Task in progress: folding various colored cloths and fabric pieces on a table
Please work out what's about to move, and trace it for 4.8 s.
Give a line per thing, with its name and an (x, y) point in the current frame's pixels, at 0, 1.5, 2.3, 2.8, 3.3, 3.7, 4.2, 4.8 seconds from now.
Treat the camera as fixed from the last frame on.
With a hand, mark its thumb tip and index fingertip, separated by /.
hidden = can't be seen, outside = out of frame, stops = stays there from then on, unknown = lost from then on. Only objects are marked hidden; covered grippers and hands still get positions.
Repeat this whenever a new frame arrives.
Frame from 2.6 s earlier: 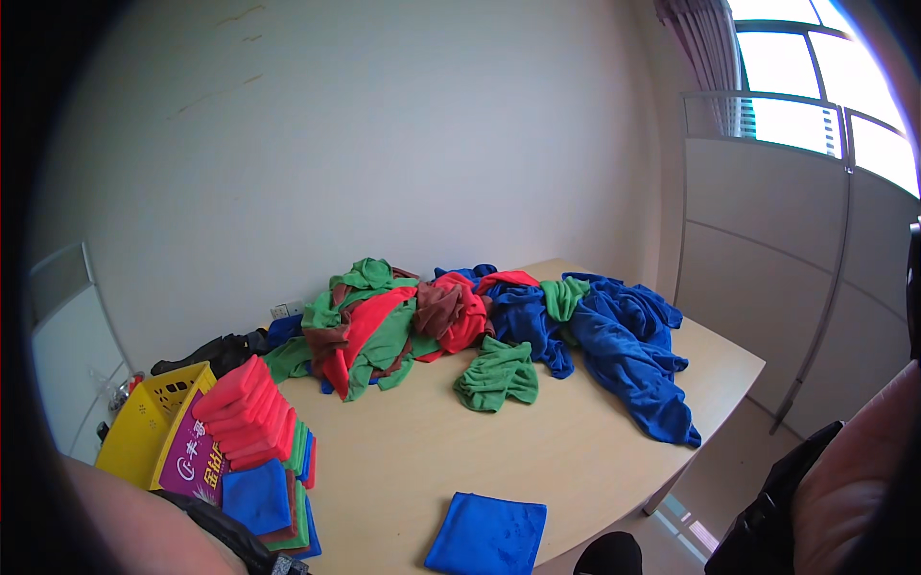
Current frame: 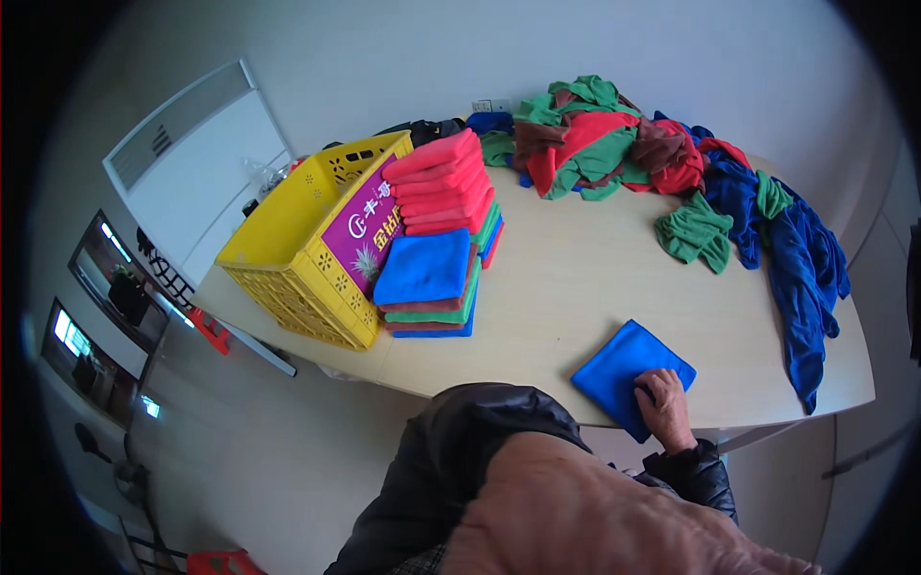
left hand: (702, 535)/(713, 559) (616, 430)/(636, 393) (628, 381)/(634, 352) (634, 371)/(627, 334) (626, 364)/(612, 328) (656, 375)/(654, 337) (641, 370)/(636, 332) (610, 366)/(592, 335)
right hand: (641, 393)/(642, 385) (640, 368)/(648, 341) (635, 375)/(650, 346) (633, 372)/(660, 345) (653, 381)/(684, 359) (643, 374)/(666, 346) stops

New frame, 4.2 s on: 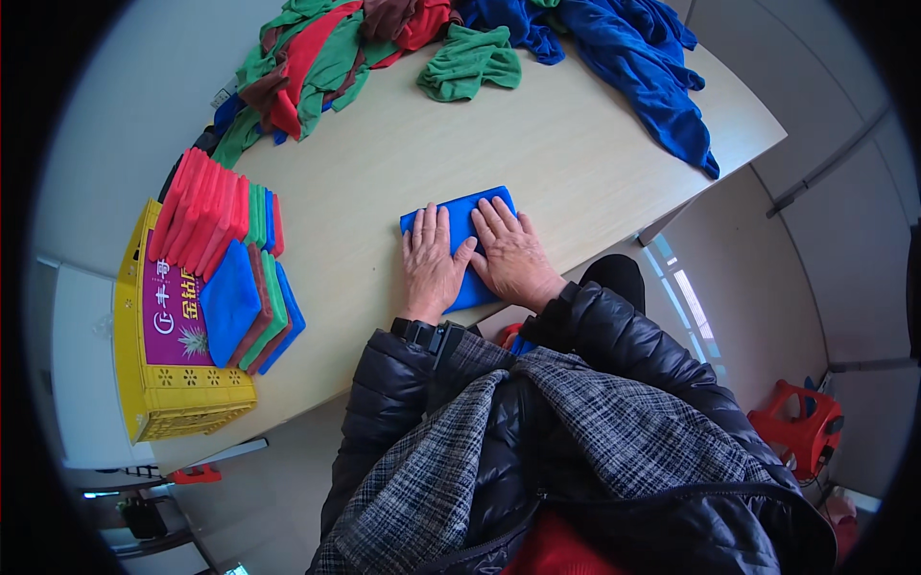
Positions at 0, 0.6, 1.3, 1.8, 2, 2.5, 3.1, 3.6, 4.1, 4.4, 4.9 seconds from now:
folded blue cloth: (460, 249) (467, 248) (431, 311) (272, 362) (172, 299) (221, 297) stops
green towel: (469, 62) (469, 62) (469, 62) (469, 62) (469, 62) (469, 62) (469, 62) (477, 60) (455, 191) (439, 211) (414, 220)
left hand: (471, 241)/(440, 207) (438, 259)/(402, 241) (414, 351)/(432, 339) (226, 377)/(232, 355) (151, 340)/(157, 316) (206, 329)/(230, 320) (429, 135)/(424, 140) (443, 89)/(436, 95) (349, 205)/(364, 195) (343, 226)/(356, 221) (326, 201)/(333, 208)
right hand: (471, 253)/(478, 210) (480, 246)/(479, 205) (437, 291)/(430, 250) (472, 279)/(461, 247) (475, 279)/(463, 247) (472, 284)/(459, 253) (566, 213)/(568, 185) (562, 217)/(567, 186) (540, 232)/(544, 193) (470, 285)/(471, 253) (537, 138)/(531, 131)

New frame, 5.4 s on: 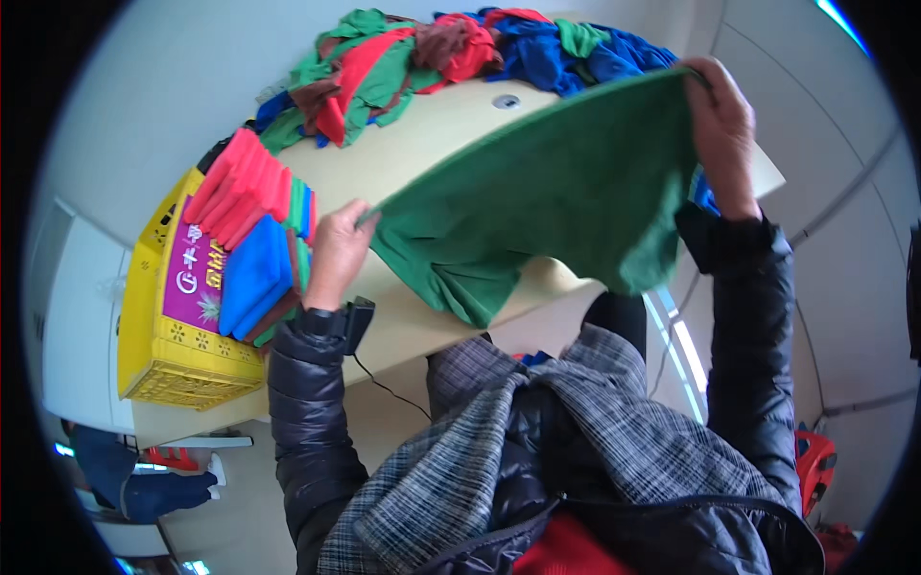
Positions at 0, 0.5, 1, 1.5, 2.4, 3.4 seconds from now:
green towel: (547, 194) (518, 208) (513, 210) (663, 239) (673, 200) (500, 226)
left hand: (381, 222)/(368, 226) (318, 241)/(309, 245) (267, 270)/(270, 278) (375, 289)/(373, 294) (544, 326)/(554, 312) (270, 261)/(275, 256)
right hand: (684, 77)/(675, 67) (778, 106)/(771, 88) (816, 138)/(814, 124) (743, 99)/(736, 80) outside (685, 78)/(672, 80)

